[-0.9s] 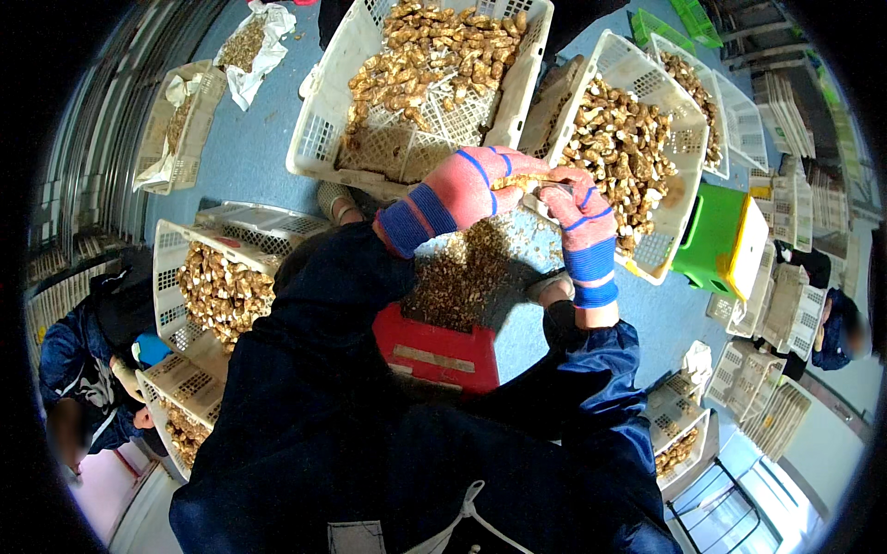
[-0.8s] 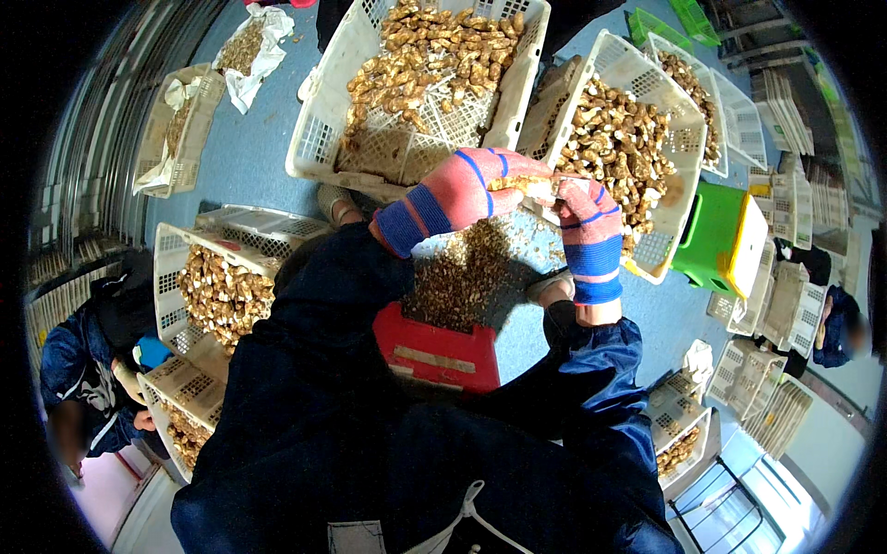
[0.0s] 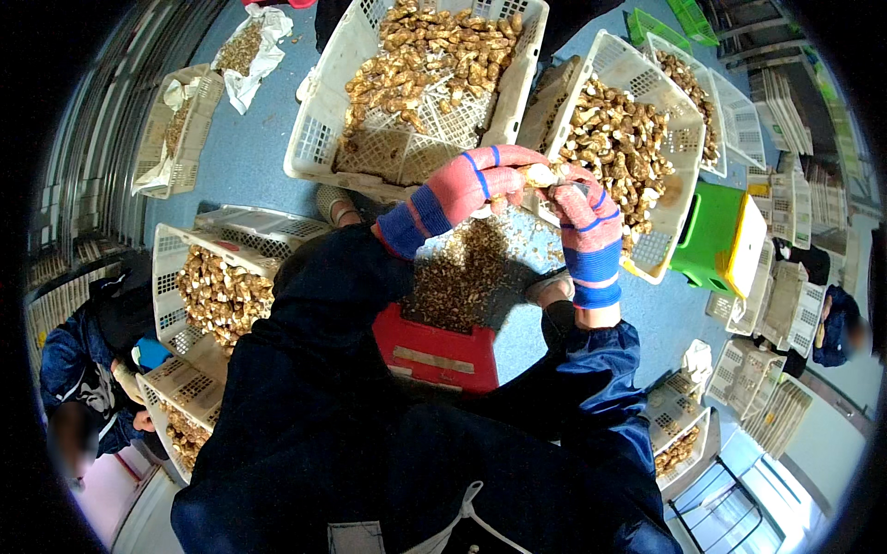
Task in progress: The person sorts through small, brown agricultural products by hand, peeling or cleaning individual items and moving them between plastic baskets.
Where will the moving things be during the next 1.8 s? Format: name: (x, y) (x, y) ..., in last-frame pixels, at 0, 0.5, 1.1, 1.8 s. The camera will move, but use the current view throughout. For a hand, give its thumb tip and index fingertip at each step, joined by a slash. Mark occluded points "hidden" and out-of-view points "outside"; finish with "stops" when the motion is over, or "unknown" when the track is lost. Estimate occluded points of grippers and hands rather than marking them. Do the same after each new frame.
right hand: (564, 190)/(562, 175) (550, 193)/(556, 179) (555, 193)/(556, 182) (541, 220)/(543, 222)

